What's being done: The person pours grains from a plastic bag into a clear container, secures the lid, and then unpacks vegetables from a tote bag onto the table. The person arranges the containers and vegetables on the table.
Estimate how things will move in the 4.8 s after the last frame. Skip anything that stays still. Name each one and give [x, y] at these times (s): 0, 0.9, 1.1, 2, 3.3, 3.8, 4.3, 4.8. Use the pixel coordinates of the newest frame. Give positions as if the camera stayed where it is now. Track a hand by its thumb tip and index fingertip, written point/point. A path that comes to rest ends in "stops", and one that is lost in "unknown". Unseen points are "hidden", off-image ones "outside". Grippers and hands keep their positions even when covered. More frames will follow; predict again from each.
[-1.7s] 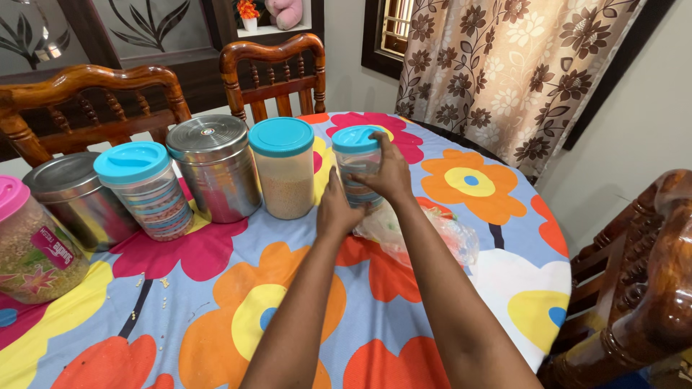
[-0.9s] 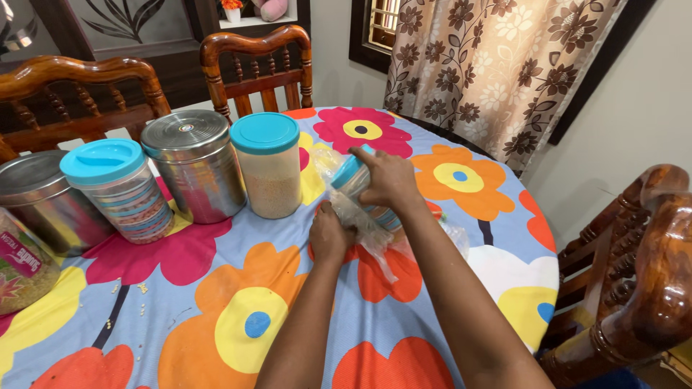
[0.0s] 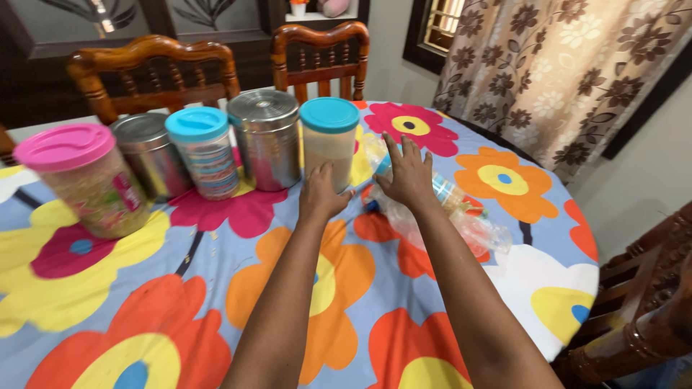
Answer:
left hand: [352, 192]/[329, 161] outside outside outside outside outside outside outside
right hand: [376, 180]/[387, 133] [74, 247]/[64, 194] outside outside [38, 234]/[30, 208] [56, 255]/[39, 205] outside outside

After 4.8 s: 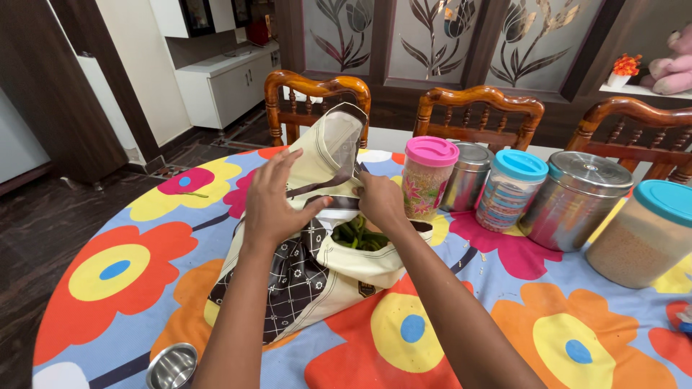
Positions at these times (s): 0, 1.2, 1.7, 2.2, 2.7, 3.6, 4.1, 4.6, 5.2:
cream and brown tote bag: [308, 232] [337, 237] [340, 246] [356, 247] [370, 253] [426, 251] [433, 243] [432, 243] [430, 236]
pile of mixed vegetables: [359, 234] [394, 265] [397, 268] hidden hidden hidden hidden hidden hidden
left hand: [329, 201]/[297, 151] [374, 248]/[381, 248] [391, 227]/[376, 221] [332, 219]/[286, 210] [326, 232]/[303, 213] [398, 222]/[386, 211] [408, 214]/[398, 201] [440, 231]/[426, 207] [432, 224]/[426, 227]
right hand: [357, 189]/[362, 187] [388, 229]/[384, 186] [391, 222]/[393, 218] [409, 228]/[414, 229] [427, 239]/[437, 238] [461, 244]/[454, 228] [418, 291]/[430, 254] [482, 247]/[485, 241] [497, 236]/[494, 230]

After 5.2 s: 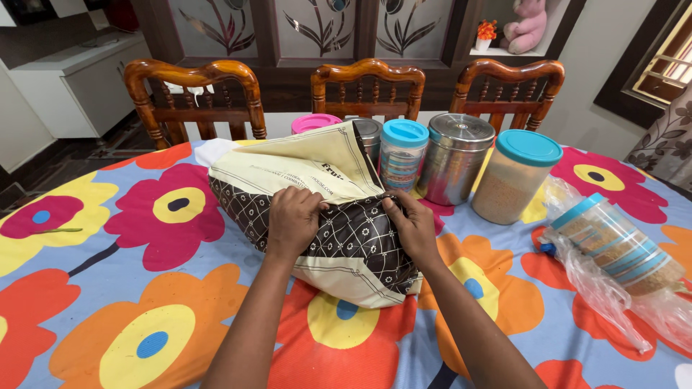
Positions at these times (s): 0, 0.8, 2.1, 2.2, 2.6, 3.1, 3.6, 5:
cream and brown tote bag: [319, 216] [340, 218] [330, 234] [326, 235] [327, 232] [335, 223] [346, 225] [343, 230]
left hand: [325, 203]/[320, 206] [357, 166]/[350, 174] [323, 213]/[311, 195] [317, 206]/[313, 198] [312, 201]/[309, 207] [339, 185]/[335, 191] [364, 151]/[353, 147] [319, 184]/[324, 180]
right hand: [385, 201]/[384, 196] [419, 158]/[412, 165] [382, 204]/[384, 198] [383, 205]/[384, 198] [348, 223]/[362, 180] [371, 205]/[389, 210] [384, 165]/[398, 170] [382, 230]/[383, 199]

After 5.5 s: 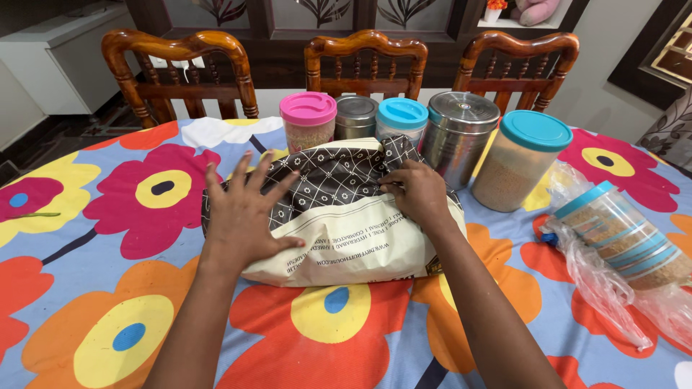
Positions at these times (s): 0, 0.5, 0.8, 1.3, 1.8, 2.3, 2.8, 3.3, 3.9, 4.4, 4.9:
cream and brown tote bag: [337, 216] [340, 219] [344, 216] [364, 196] [354, 216] [360, 220] [361, 215] [355, 196] stops
left hand: [307, 244]/[294, 174] [294, 206]/[287, 194] [283, 200]/[282, 198] [321, 165]/[309, 172] [322, 168]/[314, 170] [337, 165]/[329, 159] [308, 207]/[273, 152] [282, 167]/[238, 135] [303, 188]/[281, 160] [301, 179]/[283, 156] [298, 176]/[284, 161]
right hand: [384, 189]/[383, 181] [398, 213]/[413, 180] [428, 184]/[431, 183] [486, 125]/[470, 127] [408, 171]/[448, 125] [352, 225]/[364, 196] [361, 200]/[370, 194] [368, 168]/[369, 167] [368, 153]/[381, 138] [396, 212]/[409, 177] [392, 178]/[398, 181]

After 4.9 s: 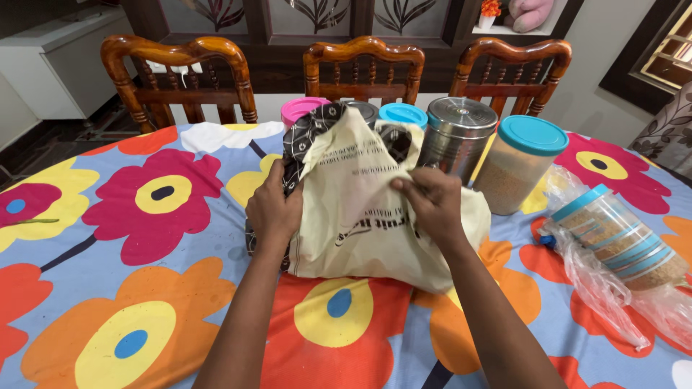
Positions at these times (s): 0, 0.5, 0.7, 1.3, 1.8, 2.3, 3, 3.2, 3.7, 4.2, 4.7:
cream and brown tote bag: [362, 203] [362, 210] [361, 213] [364, 215] [366, 213] [362, 214] [376, 204] [378, 207] [380, 205] [368, 214] [365, 210]
pile of mixed vegetables: hidden hidden hidden hidden hidden hidden [307, 291] [297, 286] [298, 292] [349, 249] [349, 249]
left hand: [303, 179]/[288, 165] [312, 180]/[290, 168] [310, 177]/[287, 165] [346, 169]/[334, 151] [324, 187]/[300, 168] [327, 191]/[320, 196] [327, 194]/[296, 161] [343, 214]/[303, 167] [347, 222]/[294, 151] [357, 214]/[315, 161] [350, 205]/[314, 166]
right hand: [395, 182]/[401, 185] [374, 174]/[383, 179] [360, 190]/[376, 163] [335, 221]/[348, 184] [342, 203]/[348, 202] [326, 217]/[341, 188] [379, 161]/[380, 163] [378, 168]/[380, 171] [363, 161]/[371, 165] [341, 201]/[349, 176] [433, 179]/[438, 167]

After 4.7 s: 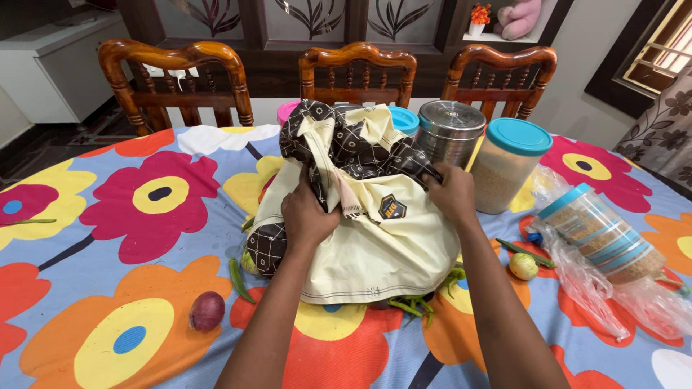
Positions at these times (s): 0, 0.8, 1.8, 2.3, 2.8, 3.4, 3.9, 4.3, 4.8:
cream and brown tote bag: [357, 207] [323, 211] [274, 136] [242, 115] [167, 119] [118, 150] [72, 166] [75, 190] [66, 190]
left hand: [342, 203]/[306, 164] [328, 185]/[292, 169] [262, 132]/[214, 119] [231, 120]/[193, 113] [144, 121]/[132, 142] [73, 147]/[79, 208] [17, 169]/[22, 242] [99, 203]/[44, 228] [154, 192]/[90, 193]
right hand: [422, 177]/[428, 165] [333, 217]/[328, 195] [361, 237]/[357, 199] [370, 159]/[364, 147] [350, 156]/[364, 152] [244, 165]/[261, 123] [184, 171]/[211, 149] [192, 206]/[203, 169] [201, 210]/[204, 177]

